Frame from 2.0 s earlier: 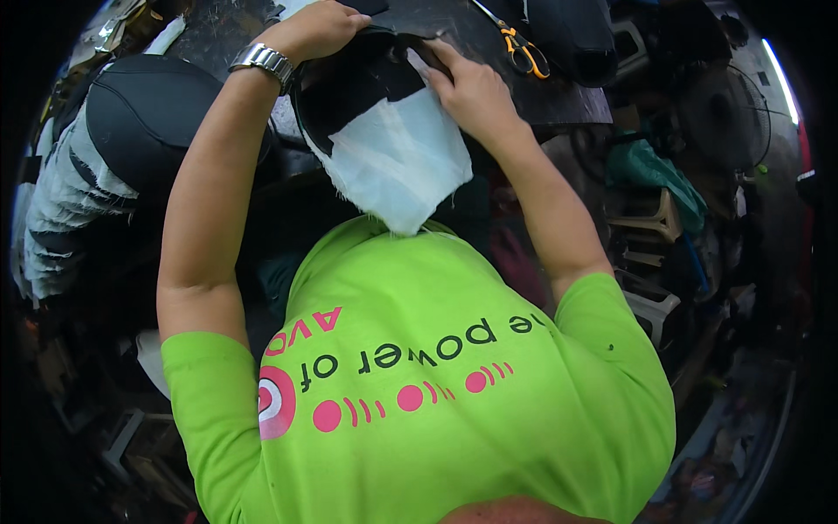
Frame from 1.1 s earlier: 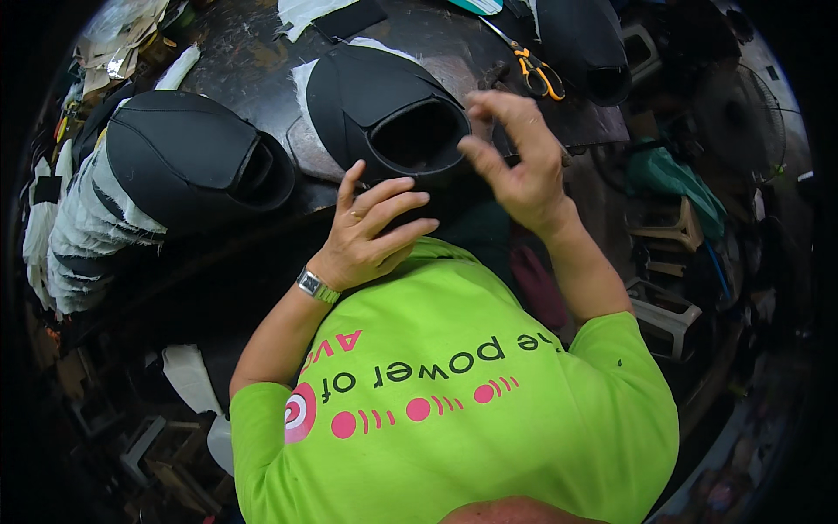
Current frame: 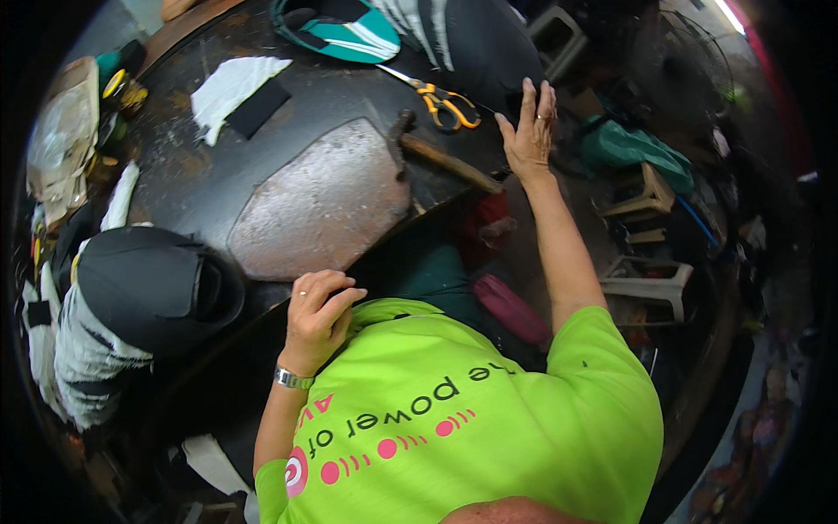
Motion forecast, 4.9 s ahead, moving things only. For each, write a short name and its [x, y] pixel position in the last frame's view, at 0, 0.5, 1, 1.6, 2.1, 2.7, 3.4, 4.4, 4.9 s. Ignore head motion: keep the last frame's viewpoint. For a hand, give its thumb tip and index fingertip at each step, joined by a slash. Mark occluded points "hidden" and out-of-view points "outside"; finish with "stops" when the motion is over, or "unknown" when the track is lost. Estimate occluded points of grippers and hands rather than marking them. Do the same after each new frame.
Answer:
black shoe upper with teal lining: [335, 29] [335, 29] [325, 23] [303, 216] [307, 212] [304, 207] [304, 206] [307, 211] [309, 214]
orange and black scissors: [432, 94] [432, 94] [432, 94] [432, 94] [432, 94] [432, 94] [432, 94] [431, 92] [390, 284]
left hand: [346, 304]/[358, 292] [341, 302]/[349, 285] [333, 311]/[340, 298] [310, 273]/[294, 244] [299, 286]/[299, 269] [297, 279]/[290, 256] [294, 275]/[288, 245] [288, 255]/[283, 235] [288, 261]/[285, 245]
right hand: [498, 117]/[528, 82] [344, 115]/[342, 93] [353, 3]/outside [357, 269]/[346, 251] [347, 248]/[332, 237] [328, 270]/[317, 267] [320, 266]/[311, 261] [452, 107]/[448, 85] [421, 311]/[400, 291]

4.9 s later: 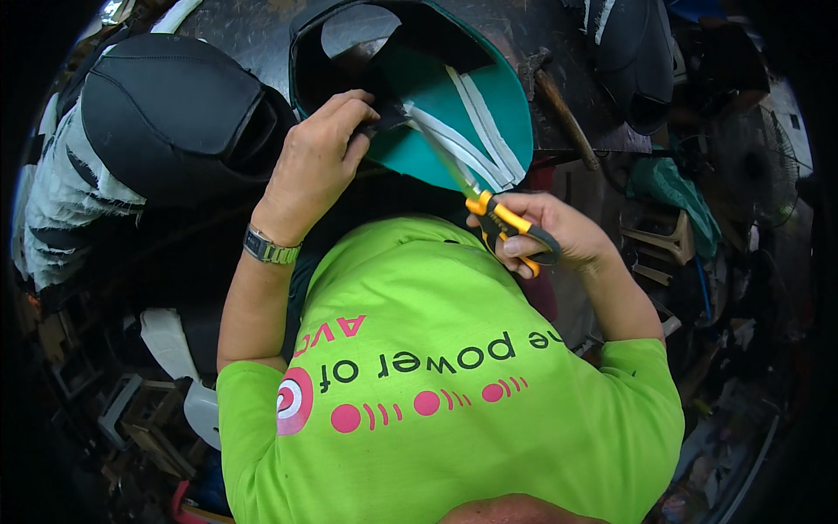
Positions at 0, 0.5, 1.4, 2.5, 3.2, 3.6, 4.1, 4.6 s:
black shoe upper with teal lining: [410, 94] [410, 96] [450, 109] [440, 122] [443, 124] [440, 124] [439, 129] [438, 114]
orange and black scissors: [484, 206] [477, 182] [565, 72] [512, 33] [530, 46] [546, 132] [530, 136] [552, 160]
left hand: [362, 135]/[367, 117] [362, 144]/[373, 125] [445, 84]/[451, 63] [451, 56]/[460, 48] [437, 71]/[444, 66] [440, 62]/[449, 56] [447, 61]/[456, 55] [451, 70]/[485, 42]
right hand: [503, 247]/[474, 216] [499, 191]/[468, 208] [532, 107]/[552, 64] [495, 60]/[510, 32] [512, 78]/[533, 46] [560, 165]/[562, 119] [538, 169]/[544, 128] [544, 203]/[545, 163]

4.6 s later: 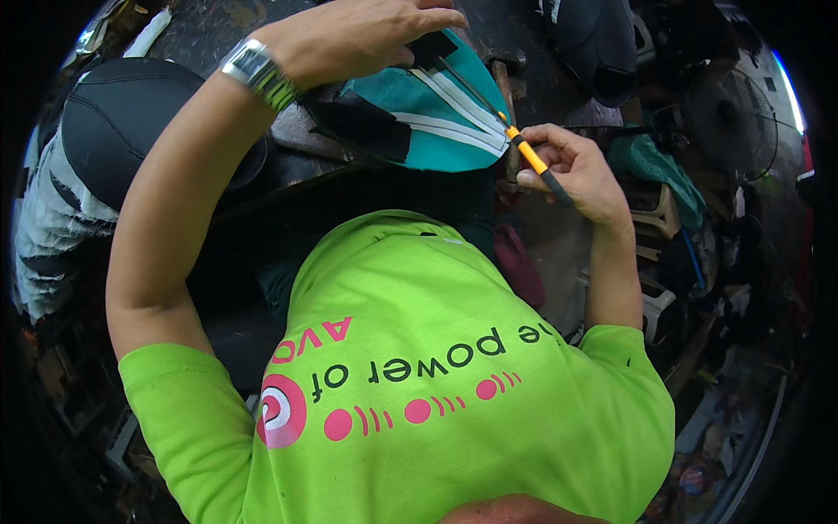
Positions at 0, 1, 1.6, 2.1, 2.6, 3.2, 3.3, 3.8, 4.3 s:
black shoe upper with teal lining: [399, 107] [413, 94] [409, 100] [410, 94] [411, 94] [415, 95] [416, 95] [416, 98] [417, 88]
orange and black scissors: [517, 139] [504, 220] [496, 212] [489, 212] [484, 213] [485, 217] [485, 218] [492, 228] [492, 226]
left hand: [408, 63]/[439, 33] [414, 178]/[414, 170] [418, 179]/[421, 166] [413, 179]/[439, 149] [414, 180]/[438, 147] [409, 180]/[441, 150] [409, 180]/[442, 150] [406, 186]/[431, 158] [422, 148]/[440, 132]
right hand: [515, 184]/[513, 145] [493, 262]/[521, 214] [486, 245]/[489, 220] [477, 244]/[483, 215] [490, 237]/[471, 226] [494, 236]/[472, 232] [492, 239]/[472, 234] [500, 249]/[477, 240] [515, 238]/[480, 245]

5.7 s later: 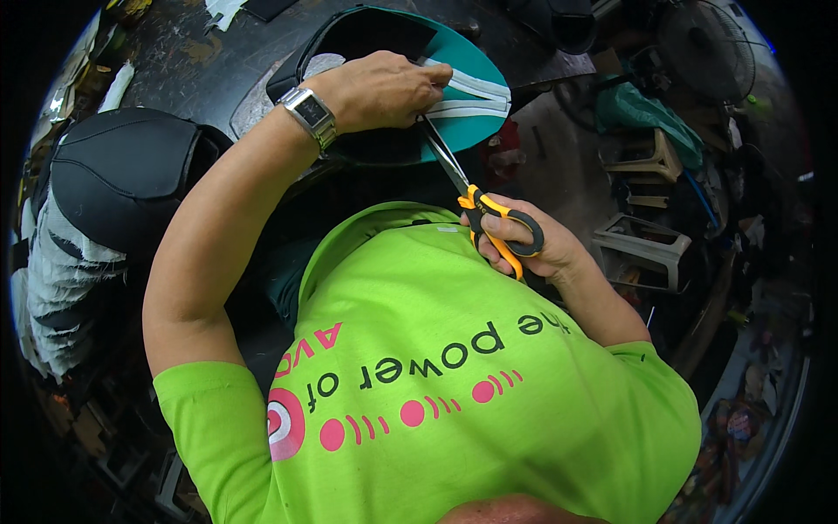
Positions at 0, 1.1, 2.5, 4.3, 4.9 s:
black shoe upper with teal lining: [399, 72] [399, 75] [382, 79] [379, 93] [380, 93]
orange and black scissors: [473, 200] [484, 193] [471, 175] [467, 3] [467, 3]
white fabric with black tongue piece: [242, 9] [242, 9] [242, 9] [246, 8] [298, 13]
small black fabric scrap: hidden hidden [446, 120] hidden [413, 232]
left hand: [420, 106]/[419, 96] [421, 98]/[419, 91] [380, 162]/[392, 141] [366, 161]/[378, 134] [399, 236]/[380, 223]
right hand: [479, 218]/[464, 220] [470, 230]/[494, 203] [465, 212]/[489, 178] [307, 6]/[305, 2] outside

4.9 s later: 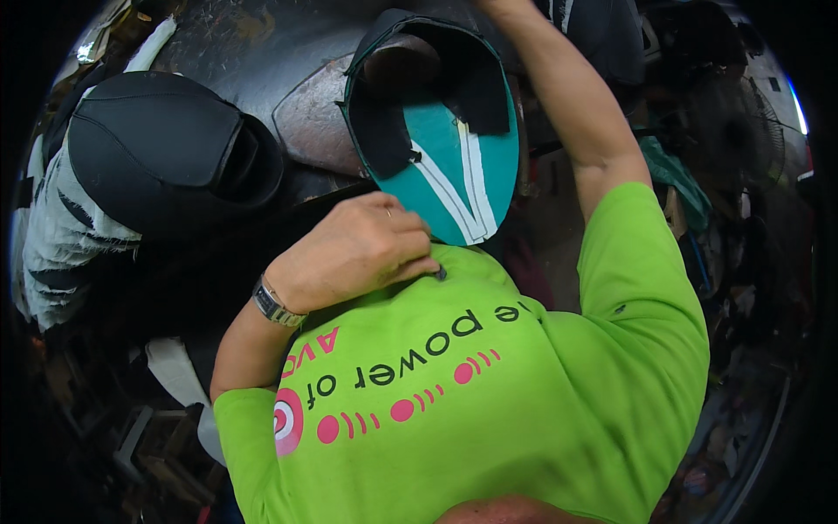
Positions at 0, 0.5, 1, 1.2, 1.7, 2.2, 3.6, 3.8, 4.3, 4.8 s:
black shoe upper with teal lining: [432, 124] [448, 182] [431, 83] [431, 83] [431, 83] [431, 83] [427, 75] [426, 77] [433, 91] [435, 89]
white fabric with black tongue piece: [381, 30] [491, 111] [520, 207] [512, 261] [469, 240] [456, 193] [447, 153] [449, 155] [464, 162] [469, 171]
small black fabric scrap: [440, 272] [303, 113] stops
left hand: [422, 268]/[407, 253] [400, 158]/[413, 142] [393, 212]/[394, 190] [418, 239]/[417, 130] [393, 154]/[392, 135] [406, 187]/[380, 108] [401, 146]/[408, 126] [402, 149]/[409, 128] [410, 127]/[439, 106] [424, 144]/[446, 108]
right hand: outside [656, 83]/[649, 26] [623, 187]/[627, 125] [562, 208]/[549, 177] [476, 157]/[473, 122] [488, 177]/[484, 148] [479, 121]/[467, 110] [479, 123]/[466, 107] [487, 257]/[451, 246] [518, 224]/[520, 213]

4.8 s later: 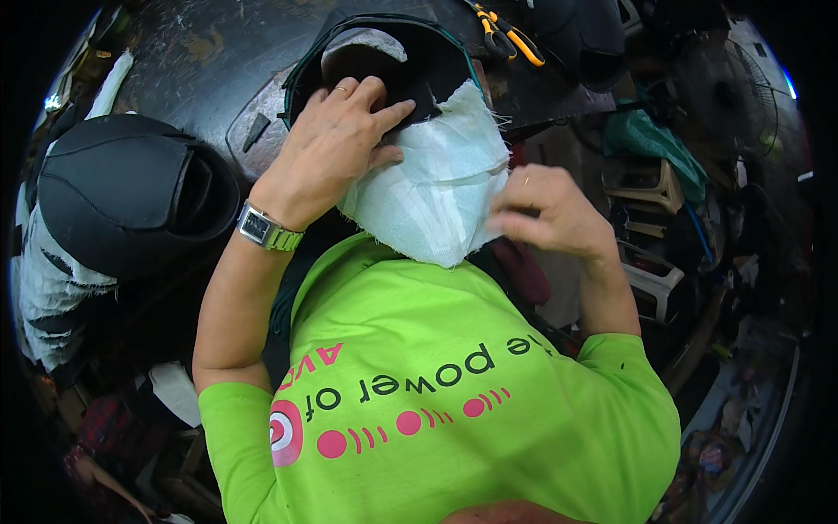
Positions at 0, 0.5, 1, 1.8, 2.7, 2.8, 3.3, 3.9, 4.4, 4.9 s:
black shoe upper with teal lining: [390, 85] [353, 93] [257, 162] [355, 92] [340, 66] [340, 66] [340, 66] [340, 66] [340, 66] [326, 61]
white fabric with black tongue piece: [426, 173] [412, 173] [284, 330] [412, 179] [374, 195] [377, 201] [353, 197] [372, 204] [369, 197] [370, 159]
left hand: [387, 145]/[407, 103] [385, 128]/[383, 80] [292, 178]/[276, 130] [354, 129]/[355, 86] [355, 129]/[365, 104] [356, 133]/[366, 105] [318, 124]/[278, 51] [322, 204]/[295, 226] [321, 206]/[296, 166] [315, 138]/[321, 120]
right hand: [496, 220]/[498, 208] [415, 71]/[433, 95] [270, 280]/[230, 184] [411, 59]/[403, 39] [424, 49]/outside [411, 127]/[438, 1] [402, 152]/[392, 136] [398, 174]/[414, 187] [410, 173]/[420, 139] [401, 96]/[385, 85]

